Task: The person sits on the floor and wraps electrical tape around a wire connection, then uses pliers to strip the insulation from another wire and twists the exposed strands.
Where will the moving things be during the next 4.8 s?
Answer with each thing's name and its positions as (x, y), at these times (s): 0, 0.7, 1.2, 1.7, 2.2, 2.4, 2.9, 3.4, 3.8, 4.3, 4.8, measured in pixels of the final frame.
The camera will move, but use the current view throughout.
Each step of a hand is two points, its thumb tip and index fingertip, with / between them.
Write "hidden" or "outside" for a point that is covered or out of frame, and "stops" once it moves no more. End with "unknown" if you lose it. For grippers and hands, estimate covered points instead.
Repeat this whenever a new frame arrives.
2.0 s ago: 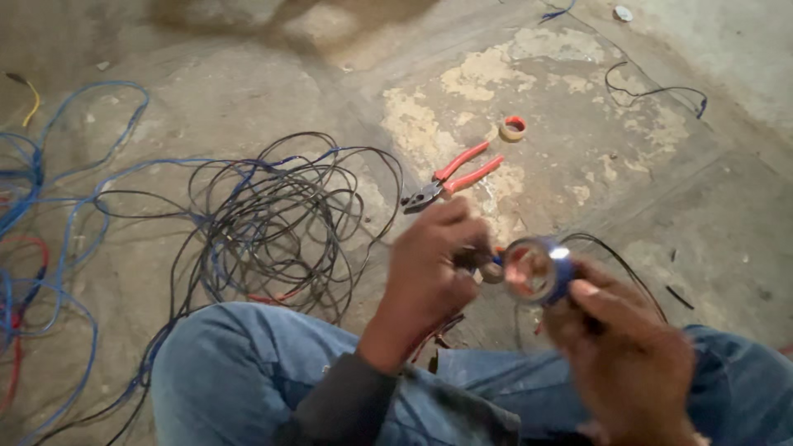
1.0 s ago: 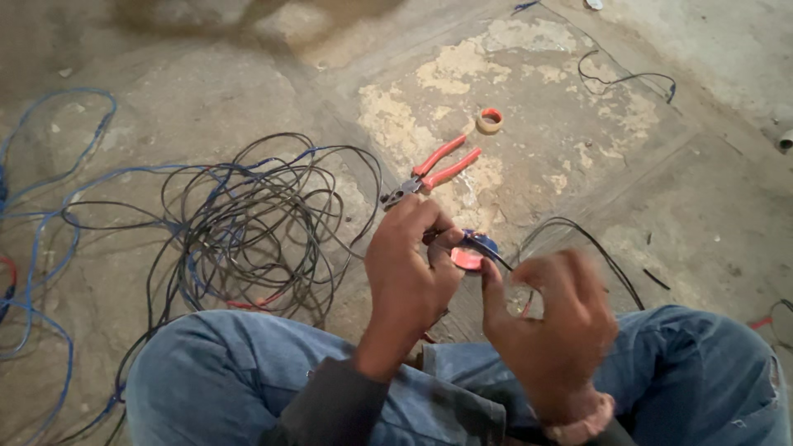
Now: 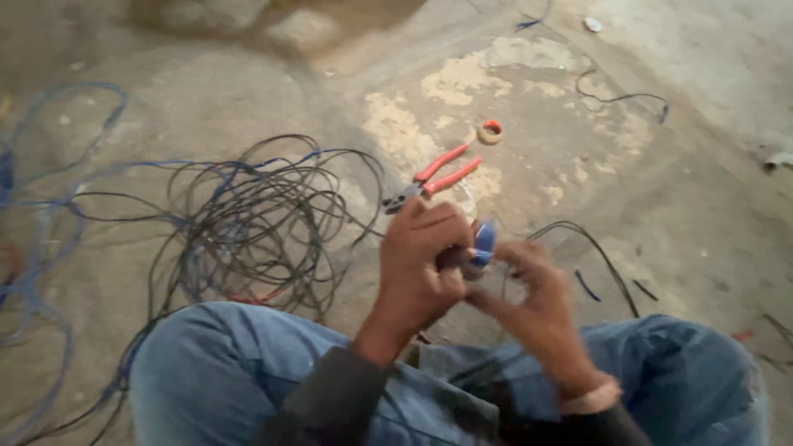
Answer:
blue electrical tape roll: (480, 248) (479, 255) (484, 276) (494, 275) (488, 256) (478, 280) (500, 274) (462, 242) (491, 309) (456, 232) (485, 269)
long black wire with taped splice: (501, 251) (490, 247) (477, 242) (492, 253) (496, 260) (488, 254) (482, 259) (502, 266) (491, 277) (494, 273) (505, 269)
left hand: (453, 254)/(457, 251) (455, 246)/(451, 244) (452, 238)/(447, 236) (467, 263)/(466, 256) (462, 262)/(467, 250) (464, 271)/(465, 264) (469, 270)/(476, 255) (501, 254)/(473, 251) (495, 264)/(489, 258) (485, 228)/(474, 268) (463, 230)/(495, 252)
right hand: (471, 293)/(482, 250) (479, 269)/(513, 264) (500, 288)/(482, 281) (484, 296)/(478, 282) (506, 270)/(514, 243) (504, 279)/(488, 247) (514, 280)/(498, 266) (511, 269)/(507, 281) (506, 278)/(509, 277) (507, 271)/(505, 269) (514, 280)/(504, 259)

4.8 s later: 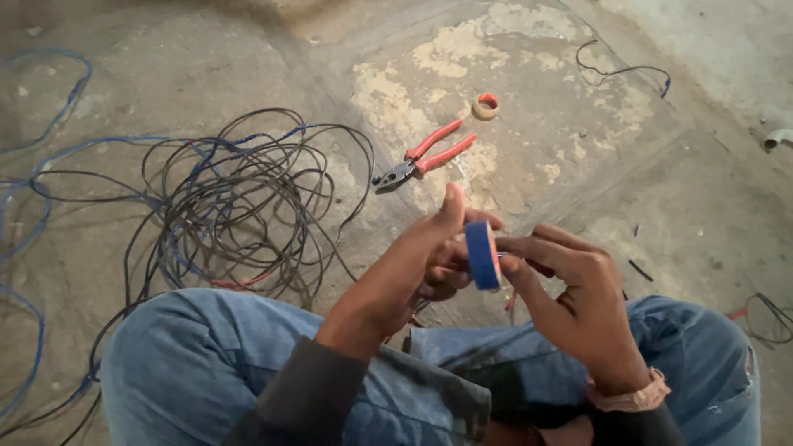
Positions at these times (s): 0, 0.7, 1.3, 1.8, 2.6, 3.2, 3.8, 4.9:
blue electrical tape roll: (483, 255) (492, 263) (474, 267) (483, 230) (479, 224) (530, 273) (506, 247) (475, 248)
long black wire with taped splice: (503, 255) (509, 254) (490, 258) (514, 248) (508, 240) (518, 239) (504, 218) (483, 227)
left hand: (462, 214)/(494, 238) (498, 255)/(498, 249) (481, 230)/(479, 241) (511, 250)/(506, 273) (488, 241)/(490, 254) (516, 279)/(519, 301) (480, 239)/(476, 241) (457, 231)/(445, 233)
right hand: (511, 267)/(502, 246) (512, 259)/(511, 246) (505, 257)/(503, 245) (525, 245)/(516, 232) (523, 238)/(525, 232) (535, 243)/(527, 239) (506, 242)/(507, 246) (473, 257)/(486, 246)

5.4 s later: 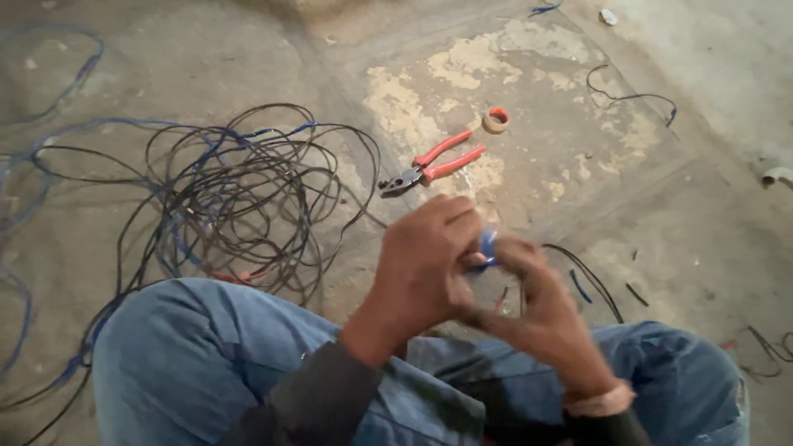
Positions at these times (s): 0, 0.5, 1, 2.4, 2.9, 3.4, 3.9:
blue electrical tape roll: (487, 249) (490, 254) (500, 228) (506, 275) (511, 266) (495, 265) (500, 271)
long black wire with taped splice: (491, 254) (496, 236) (510, 251) (508, 257) (495, 235) (497, 247) (487, 239)
left hand: (476, 262)/(469, 243) (470, 242)/(460, 240) (476, 271)/(476, 255) (483, 260)/(481, 251) (478, 241)/(461, 239) (489, 263)/(491, 246) (455, 238)/(457, 240)
right hand: (471, 315)/(479, 259) (488, 266)/(508, 242) (489, 297)/(506, 242) (478, 292)/(492, 257) (527, 274)/(514, 262) (480, 288)/(503, 252) (516, 274)/(498, 265)

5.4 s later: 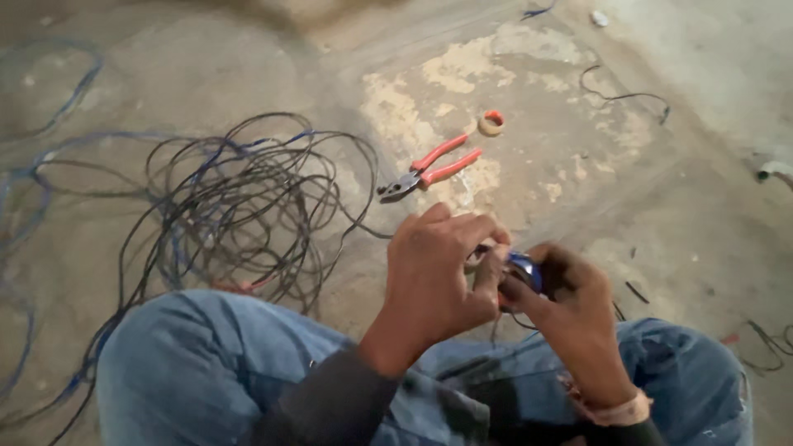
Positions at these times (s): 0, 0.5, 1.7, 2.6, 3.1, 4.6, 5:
blue electrical tape roll: (520, 278) (508, 292) (527, 252) (479, 254) (499, 257) (530, 292) (473, 247)
long black wire with taped splice: (508, 253) (495, 261) (490, 268) (495, 286) (522, 267) (492, 296) (497, 279)
left hand: (497, 258)/(497, 253) (479, 260)/(477, 264) (503, 314)/(518, 234) (506, 247)/(478, 287) (492, 238)/(505, 258) (531, 337)/(510, 276) (492, 245)/(467, 278)
right hand: (504, 276)/(518, 260) (508, 290)/(509, 293) (525, 297)/(530, 258) (516, 286)/(523, 309) (532, 270)/(527, 265) (537, 306)/(524, 288) (518, 276)/(516, 281)

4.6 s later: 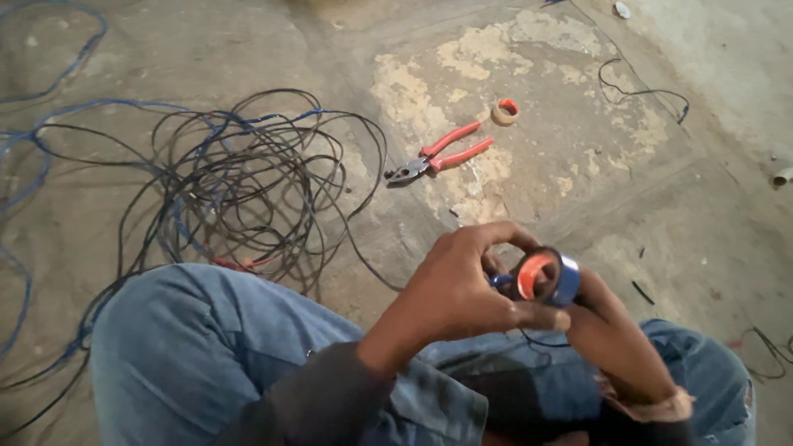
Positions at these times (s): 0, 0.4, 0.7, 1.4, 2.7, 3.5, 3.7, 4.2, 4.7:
blue electrical tape roll: (548, 278) (489, 230) (515, 303) (499, 311) (542, 276) (499, 239) (475, 238) (477, 253) (484, 277)
long black wire with taped splice: (502, 281) (512, 264) (508, 266) (505, 274) (569, 284) (523, 262) (508, 264) (514, 258) (499, 261)
left hand: (547, 323)/(527, 261) (510, 228)/(480, 261) (518, 245)/(502, 245) (501, 254)/(479, 254) (564, 346)/(537, 273) (508, 237)/(502, 264) (487, 215)/(478, 252) (472, 223)/(494, 231) (495, 223)/(479, 238)
right hand: (547, 294)/(535, 275) (534, 262)/(531, 267) (536, 261)/(528, 257) (524, 265)/(521, 265) (549, 285)/(536, 270) (542, 260)/(542, 260) (532, 264)/(534, 263) (538, 256)/(536, 260) (529, 262)/(525, 257)

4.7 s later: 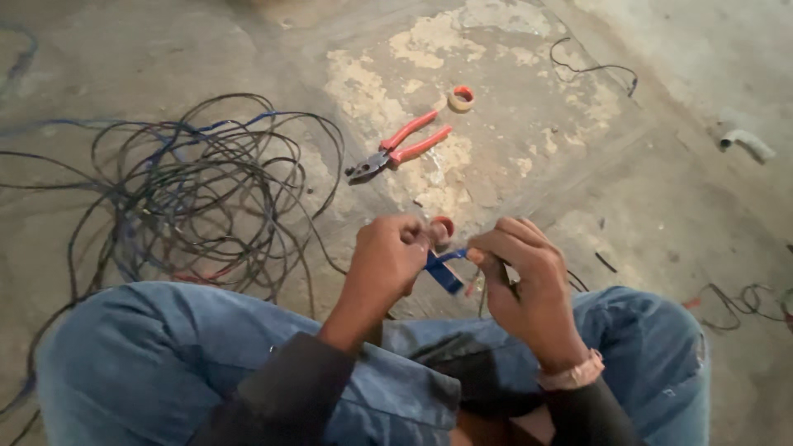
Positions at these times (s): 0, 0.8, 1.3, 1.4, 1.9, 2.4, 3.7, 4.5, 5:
blue electrical tape roll: (442, 273) (459, 286) (449, 291) (447, 292) (435, 297) (562, 268) (694, 261) (487, 278) (414, 310)
long black wire with taped splice: (454, 255) (496, 255) (448, 279) (439, 281) (401, 246) (438, 222) (535, 183) (467, 250) (415, 187)
left hand: (447, 219)/(436, 234) (444, 241)/(440, 233) (429, 190)/(410, 212) (422, 186)/(403, 209) (405, 194)/(375, 205) (333, 223)/(298, 212) (114, 238)/(137, 264) (411, 258)/(445, 237) (402, 208)/(399, 204)
right hand: (481, 254)/(476, 250) (446, 253)/(434, 244) (419, 280)/(411, 279) (419, 287)/(414, 292) (450, 309)/(415, 290) (592, 244)/(566, 250) (775, 216)/(747, 213) (464, 263)/(461, 246) (405, 302)/(418, 263)

